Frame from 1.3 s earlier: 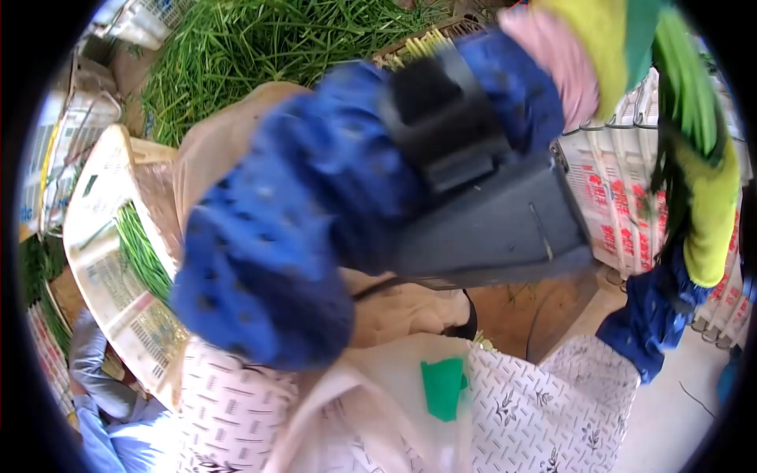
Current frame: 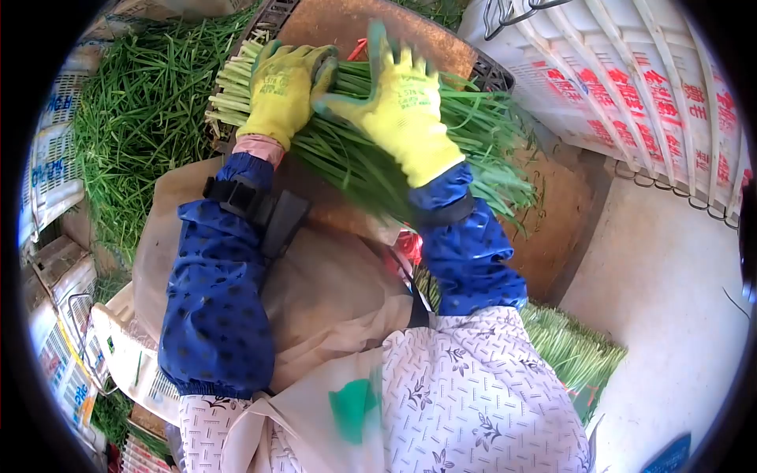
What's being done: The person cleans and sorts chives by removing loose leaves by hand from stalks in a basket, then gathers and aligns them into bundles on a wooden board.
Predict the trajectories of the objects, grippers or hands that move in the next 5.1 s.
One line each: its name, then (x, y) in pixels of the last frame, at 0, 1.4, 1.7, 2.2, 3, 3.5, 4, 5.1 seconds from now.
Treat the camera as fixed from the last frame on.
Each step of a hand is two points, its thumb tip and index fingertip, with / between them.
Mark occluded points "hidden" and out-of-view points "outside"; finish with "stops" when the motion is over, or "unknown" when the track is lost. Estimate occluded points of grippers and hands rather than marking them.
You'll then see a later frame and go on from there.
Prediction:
left hand: (331, 65)/(330, 47) (341, 78)/(334, 56) (344, 75)/(341, 53) (352, 92)/(346, 55) (340, 77)/(336, 59) (344, 77)/(334, 61) (341, 79)/(336, 58) (353, 84)/(335, 70)
right hand: (325, 118)/(378, 39) (527, 135)/(523, 131) (549, 168)/(548, 158) (494, 130)/(495, 121) (510, 124)/(512, 125) (491, 108)/(496, 103) (470, 194)/(482, 186) (424, 228)/(440, 221)

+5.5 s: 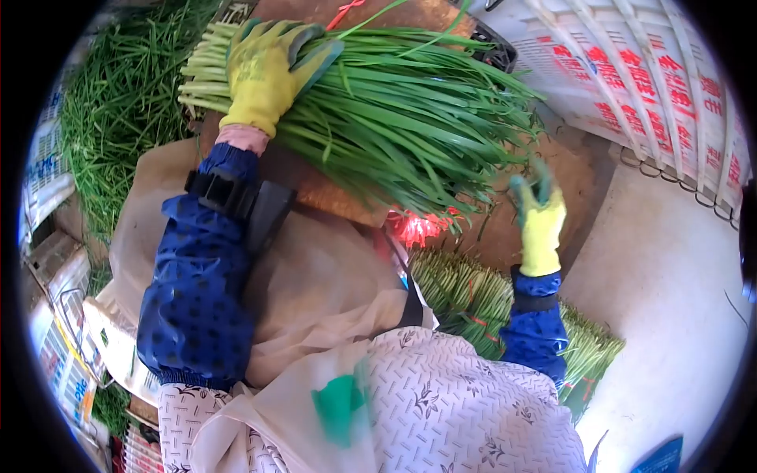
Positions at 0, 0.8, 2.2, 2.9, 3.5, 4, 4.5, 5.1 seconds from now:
right hand: (521, 177)/(533, 164) (484, 116)/(503, 114) (505, 135)/(513, 108) (479, 121)/(487, 103) (492, 138)/(498, 115) (544, 113)/(559, 97) (554, 126)/(550, 123) (542, 114)/(539, 107)

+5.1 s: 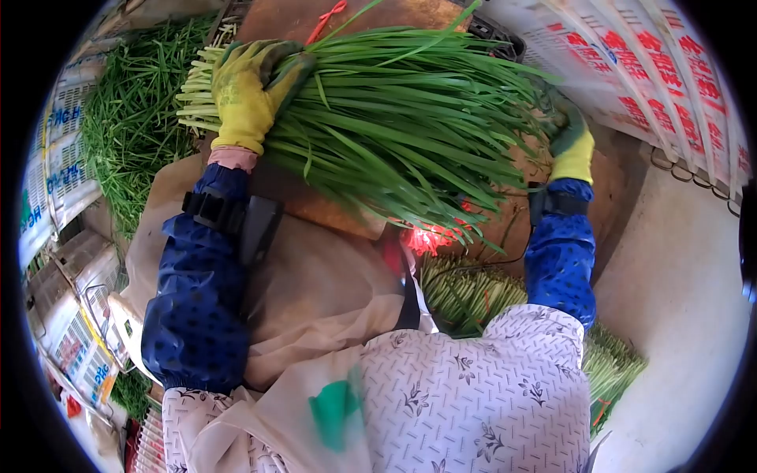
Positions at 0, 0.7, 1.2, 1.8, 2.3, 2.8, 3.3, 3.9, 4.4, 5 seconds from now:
left hand: (300, 63)/(289, 44) (308, 69)/(294, 42) stops
right hand: (560, 111)/(557, 103) (414, 226)/(430, 180) (435, 268)/(435, 245) (510, 186)/(509, 187) (521, 172)/(520, 154) (474, 148)/(483, 130) (534, 145)/(537, 140) (501, 164)/(508, 150) (472, 150)/(483, 135) (548, 184)/(551, 179)

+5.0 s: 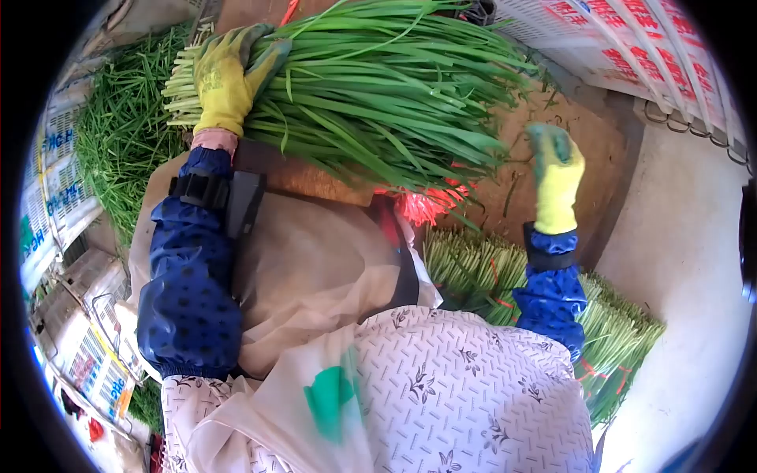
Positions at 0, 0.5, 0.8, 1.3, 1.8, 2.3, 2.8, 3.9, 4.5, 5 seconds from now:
large bundle of aligned chives: (349, 90) (283, 80) (224, 75) stops
thick handful of chives: hidden hidden hidden (236, 263) (241, 241) (225, 236) (229, 237) (224, 301) (185, 295) (235, 294)
left hand: (282, 49)/(266, 28) (212, 87)/(196, 34) (94, 335)/(76, 321) (209, 329)/(210, 329) (210, 309)/(212, 310) (192, 280)/(183, 296) (190, 293)/(191, 293) (210, 375)/(203, 372) (197, 395)/(190, 382) (200, 299)/(200, 301)
right hand: (535, 130)/(538, 125) (338, 201)/(328, 164) (227, 230)/(232, 199) (164, 287)/(164, 267) (170, 296)/(174, 279) (176, 287)/(174, 268) (175, 295)/(174, 280) (210, 382)/(190, 371) (142, 382)/(146, 374) (129, 387)/(126, 369)

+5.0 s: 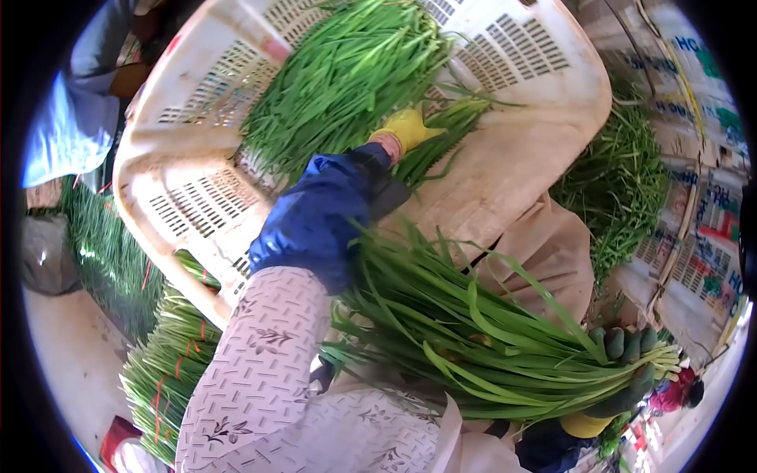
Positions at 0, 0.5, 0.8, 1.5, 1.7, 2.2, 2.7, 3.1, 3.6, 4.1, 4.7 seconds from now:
thick handful of chives: (485, 337) (482, 346) (484, 320) (514, 123) (444, 103) (380, 165) (380, 165) (380, 165) (380, 165) (380, 165) hidden
small handful of chives: (440, 132) (444, 144) (435, 147) (162, 176) (149, 191) (63, 119) hidden (597, 206) (588, 217) (617, 261) (649, 357)
left hand: (444, 135)/(425, 104) (446, 156)/(426, 135) (439, 165)/(435, 146) (117, 111)/(136, 90) (103, 154)/(129, 123) unknown
right hand: (650, 366)/(650, 327) (633, 352)/(631, 315) (649, 308)/(642, 275) (649, 91)/(646, 56) (596, 76)/(596, 46) (534, 166)/(568, 51) (651, 325)/(695, 304) (586, 285)/(588, 279) (607, 281)/(606, 277) (645, 296)/(649, 290) (616, 432)/(626, 383)

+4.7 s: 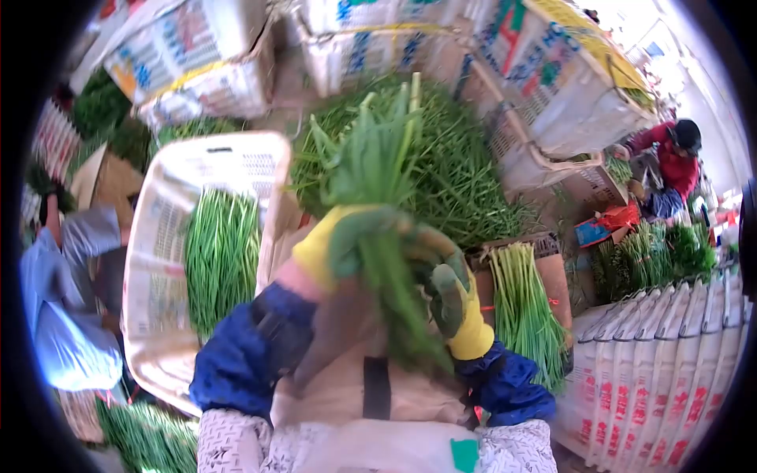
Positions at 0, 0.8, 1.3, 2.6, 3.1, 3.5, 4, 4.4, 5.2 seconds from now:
small handful of chives: (381, 201) (322, 282) (322, 297) (315, 273) (311, 275) (321, 284) (314, 288) (309, 277) (311, 275)
left hand: (382, 226)/(401, 226) (291, 351)/(295, 341) (288, 356)/(287, 335) (292, 324)/(298, 332) (288, 338)/(289, 336) (306, 352)/(306, 324) (279, 353)/(288, 335) (265, 326)/(284, 327) (285, 339)/(295, 311)
right hand: (446, 270)/(423, 235) (434, 183)/(424, 178) (377, 179)/(388, 142) (408, 213)/(405, 206) (372, 217)/(369, 204) (352, 227)/(369, 200) (453, 169)/(463, 162) (392, 187)/(386, 180) (388, 168)/(372, 166)

